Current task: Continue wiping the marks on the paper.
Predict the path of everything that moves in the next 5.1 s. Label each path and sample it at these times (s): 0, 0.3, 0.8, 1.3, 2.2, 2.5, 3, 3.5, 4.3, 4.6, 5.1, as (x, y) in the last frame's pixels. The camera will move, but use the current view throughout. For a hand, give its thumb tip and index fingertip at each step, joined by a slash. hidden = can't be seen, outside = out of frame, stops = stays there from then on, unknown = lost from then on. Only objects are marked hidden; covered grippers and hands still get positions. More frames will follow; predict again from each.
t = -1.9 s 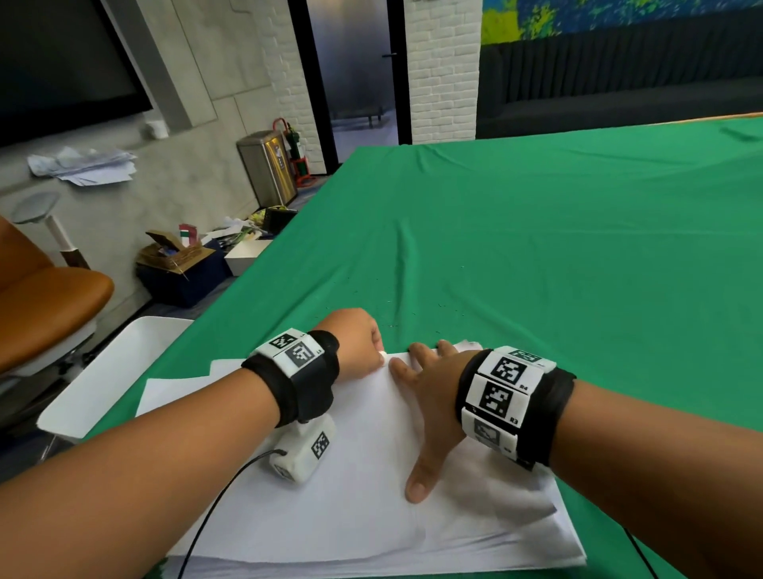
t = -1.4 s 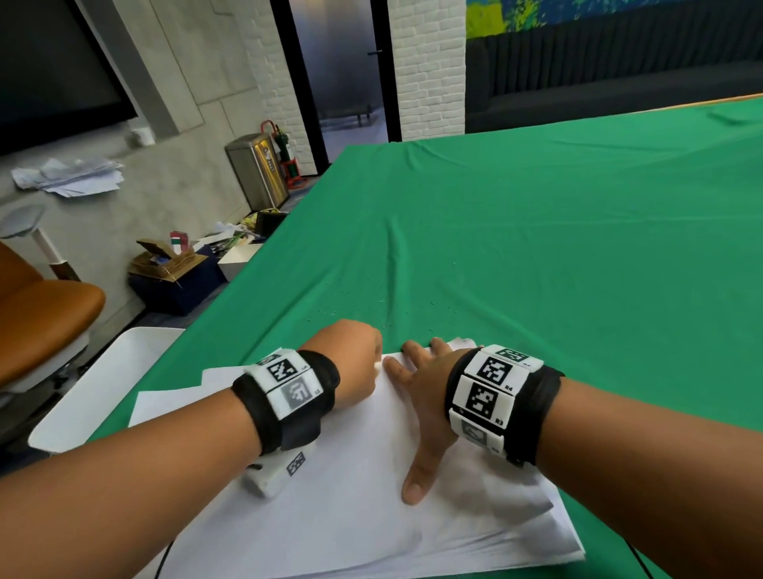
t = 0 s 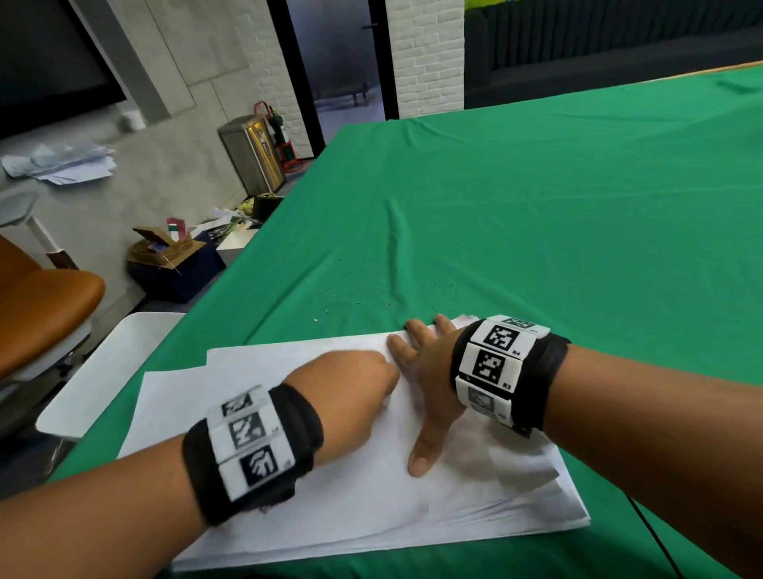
small white eraser: hidden hidden hidden (394, 403) (368, 316) (315, 347) (307, 361) (291, 356) (290, 354) (287, 354) (300, 359)
left hand: (381, 389)/(381, 395) (380, 358)/(379, 367) (397, 411)/(394, 411) (393, 401)/(391, 400) (370, 320)/(364, 328) (317, 351)/(317, 351) (307, 363)/(306, 361) (294, 358)/(295, 358) (294, 355)/(288, 362) (288, 351)/(293, 358) (301, 358)/(302, 358)
right hand: (408, 440)/(395, 332) (409, 466)/(390, 334) (407, 462)/(392, 334) (405, 444)/(394, 335) (406, 468)/(394, 332) (414, 475)/(398, 336) (418, 493)/(375, 514) (365, 383)/(332, 376) (373, 115)/(358, 110) (378, 367)/(370, 377) (401, 405)/(395, 362)

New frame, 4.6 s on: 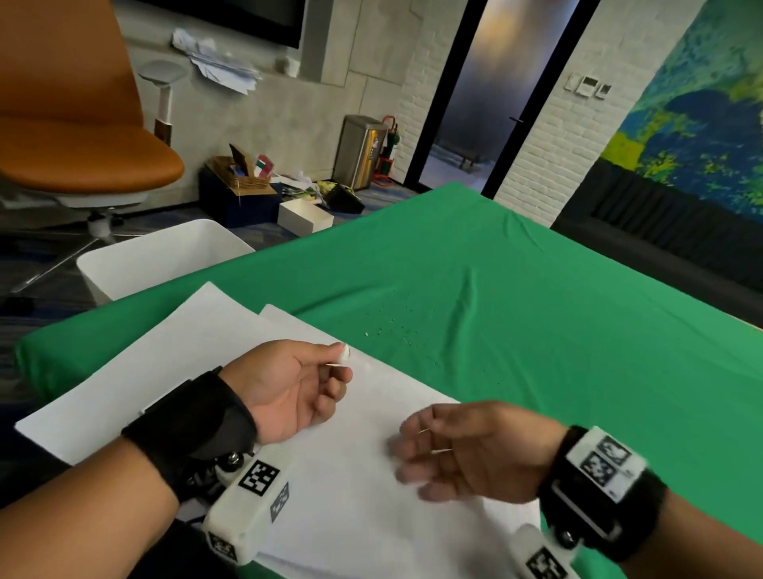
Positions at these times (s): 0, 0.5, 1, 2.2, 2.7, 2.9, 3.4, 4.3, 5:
small white eraser: (343, 353) (354, 367) (411, 395) (429, 376) (431, 389) (440, 402) (433, 366) (413, 411) (418, 369)
left hand: (347, 352)/(344, 360) (356, 366)/(357, 367) (412, 400)/(407, 393) (430, 372)/(428, 373) (433, 384)/(431, 389) (439, 397)/(437, 399) (436, 363)/(438, 364) (408, 406)/(406, 412) (412, 359)/(410, 368)
right hand: (422, 424)/(403, 425) (425, 474)/(427, 424) (400, 510)/(420, 432) (388, 558)/(413, 513) (387, 552)/(409, 511) (392, 552)/(411, 509) (390, 557)/(408, 498) (389, 557)/(408, 508) (389, 562)/(410, 506)

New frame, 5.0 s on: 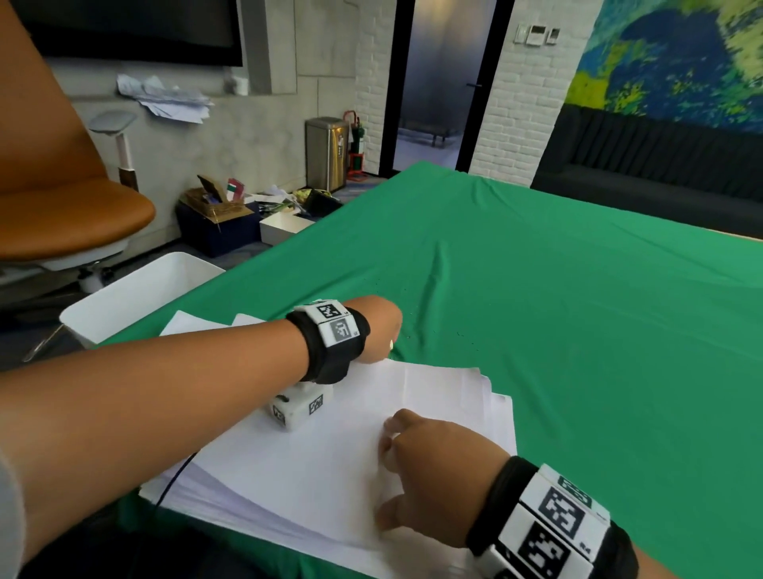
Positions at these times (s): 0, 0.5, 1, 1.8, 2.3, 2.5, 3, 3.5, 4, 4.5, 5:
small white eraser: (391, 345) (390, 360) (383, 373) (326, 349) (327, 347) (334, 345) (332, 351) (359, 389) (381, 387) (397, 396) (398, 402)
left hand: (383, 338)/(385, 346) (378, 349)/(383, 358) (375, 365)/(377, 374) (324, 348)/(325, 340) (324, 349)/(331, 336) (329, 349)/(338, 338) (328, 355)/(342, 342) (360, 383)/(369, 390) (379, 382)/(381, 381) (395, 391)/(383, 399) (397, 400)/(386, 409)
right hand: (378, 517)/(398, 467) (377, 515)/(396, 462) (380, 515)/(392, 459) (362, 431)/(370, 420) (363, 349)/(360, 343) (324, 362)/(340, 350) (403, 333)/(395, 329) (380, 472)/(398, 382) (382, 469)/(401, 373) (384, 481)/(396, 372) (383, 504)/(401, 368)

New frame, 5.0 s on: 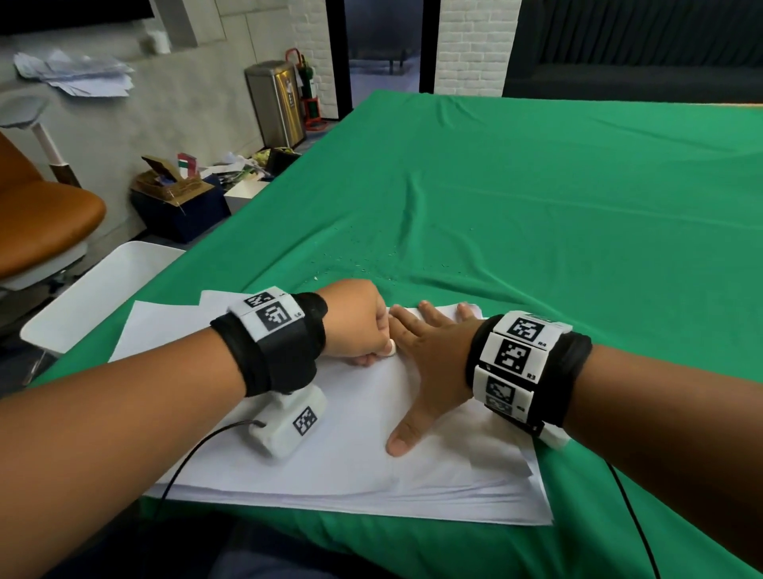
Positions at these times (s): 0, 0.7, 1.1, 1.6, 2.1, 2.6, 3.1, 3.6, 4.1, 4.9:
small white eraser: (390, 347) (391, 395) (392, 415) (360, 300) (381, 389) (388, 399) (372, 380) (388, 405) (378, 382) (378, 398)
left hand: (388, 346)/(378, 357) (387, 389)/(380, 392) (391, 410)/(383, 410) (359, 301)/(359, 312) (380, 389)/(376, 389) (387, 396)/(382, 398) (369, 379)/(397, 361) (385, 412)/(393, 405) (371, 384)/(380, 377) (379, 398)/(379, 395)
right hand: (391, 448)/(388, 313) (388, 453)/(390, 316) (387, 452)/(391, 315) (391, 452)/(391, 313) (391, 457)/(390, 313) (392, 458)/(389, 313) (385, 379)/(399, 344) (390, 348)/(387, 328) (390, 359)/(390, 328) (380, 386)/(390, 331)

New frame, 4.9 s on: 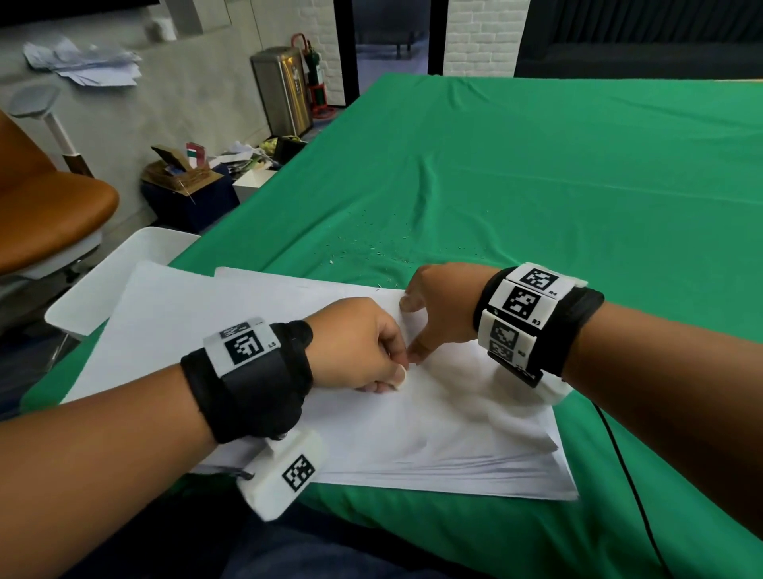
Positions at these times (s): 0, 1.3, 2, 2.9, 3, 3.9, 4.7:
small white eraser: (399, 376) (413, 394) (419, 465) (375, 310) (390, 348) (419, 408) (409, 396)
white paper sheet: (367, 368) (367, 368) (367, 368) (282, 361) stops
left hand: (399, 376)/(400, 373) (413, 386)/(425, 390) (423, 447)/(430, 453) (372, 308)/(377, 306) (390, 342)/(394, 340) (421, 399)/(429, 403) (409, 379)/(419, 381)
right hand: (400, 366)/(407, 312) (404, 365)/(402, 313) (399, 371)/(406, 316) (397, 364)/(379, 306) (397, 369)/(377, 307) (398, 361)/(377, 304) (402, 367)/(379, 311)

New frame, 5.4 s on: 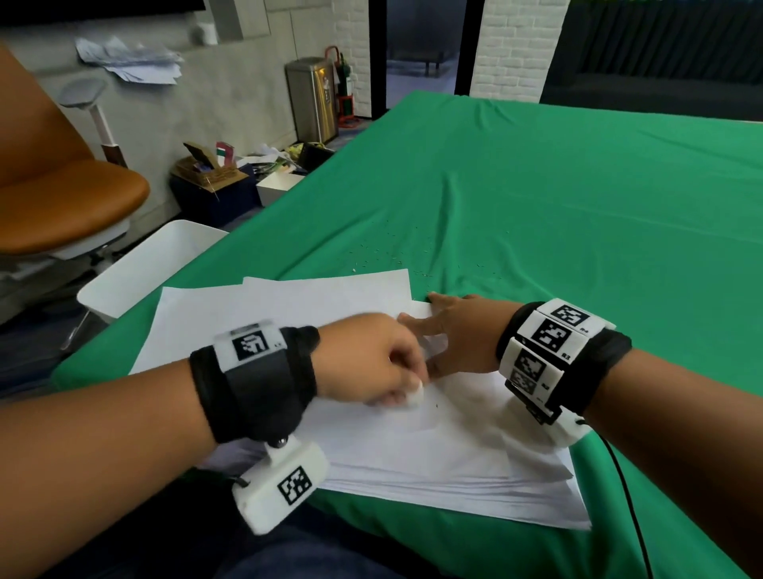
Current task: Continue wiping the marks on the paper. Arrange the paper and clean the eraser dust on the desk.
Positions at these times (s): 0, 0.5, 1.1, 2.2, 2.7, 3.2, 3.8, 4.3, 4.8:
small white eraser: (414, 394) (339, 312) (319, 305) hidden hidden (230, 380) (252, 343) (303, 326) hidden
white paper sheet: (292, 361) (292, 361) (292, 361) (292, 361) (292, 361) (292, 361) (305, 366) (301, 373) (320, 380)
left hand: (413, 376)/(420, 381) (331, 313)/(341, 306) (317, 279)/(318, 305) (354, 298)/(347, 318) (226, 308)/(244, 319) (230, 384)/(275, 345) (238, 377)/(224, 368) (218, 392)/(209, 327) (228, 416)/(240, 326)
right hand: (410, 379)/(397, 317) (400, 348)/(394, 325) (458, 287)/(453, 284) (425, 325)/(413, 331) (365, 284)/(354, 287) (403, 244)/(402, 244) (296, 293)/(284, 297) (302, 366)/(297, 339) (326, 347)/(328, 351)

